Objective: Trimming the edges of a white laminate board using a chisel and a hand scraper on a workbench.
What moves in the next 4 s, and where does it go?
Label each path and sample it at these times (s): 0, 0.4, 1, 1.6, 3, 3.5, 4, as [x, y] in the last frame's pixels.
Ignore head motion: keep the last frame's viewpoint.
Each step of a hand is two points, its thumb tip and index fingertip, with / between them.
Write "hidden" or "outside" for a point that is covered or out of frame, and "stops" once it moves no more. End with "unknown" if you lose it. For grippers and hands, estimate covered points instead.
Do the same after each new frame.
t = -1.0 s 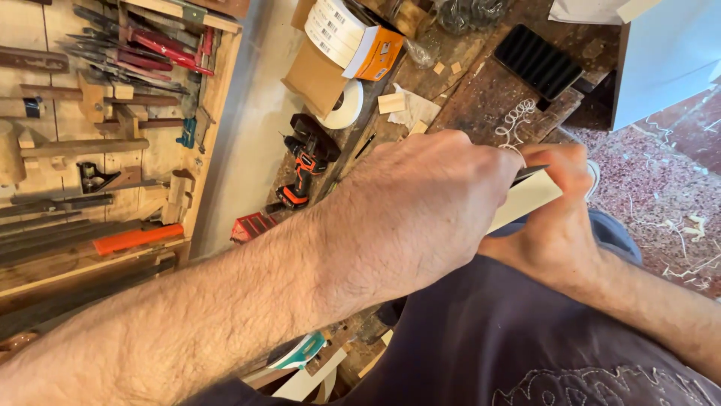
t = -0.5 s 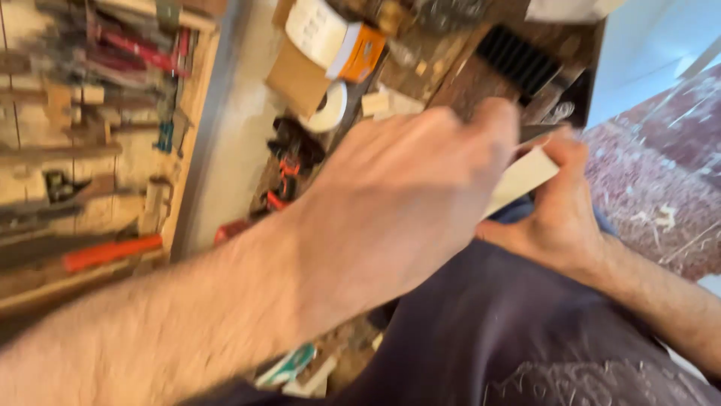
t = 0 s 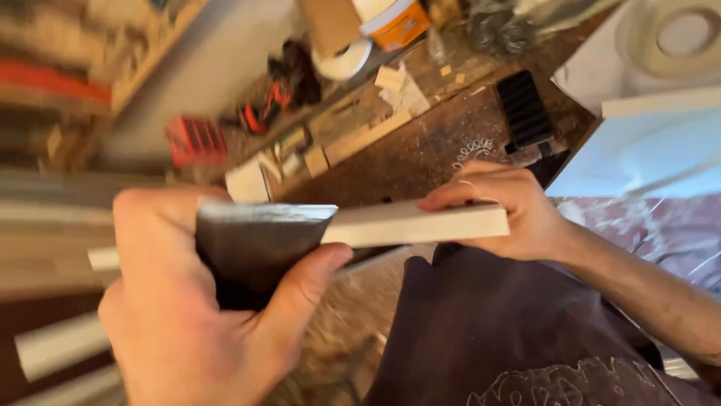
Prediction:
white laminate board: [377, 228] [318, 242] [405, 219] [396, 219] [391, 227] [406, 229] [415, 220]
wide chisel with dark wooden handle: [257, 250] [498, 356] [552, 279] [557, 269] [553, 258] [554, 262] [558, 267]
left hand: [351, 271]/[279, 193] [530, 329]/[492, 335] [570, 270]/[533, 236] [569, 251]/[533, 226] [567, 230]/[547, 253] [572, 238]/[554, 266] [570, 246]/[532, 228]
right hand: [447, 210]/[444, 173] [466, 233]/[441, 204] [475, 221]/[464, 204] [483, 220]/[454, 194] [499, 216]/[477, 223] [483, 220]/[456, 199] [480, 222]/[453, 194]

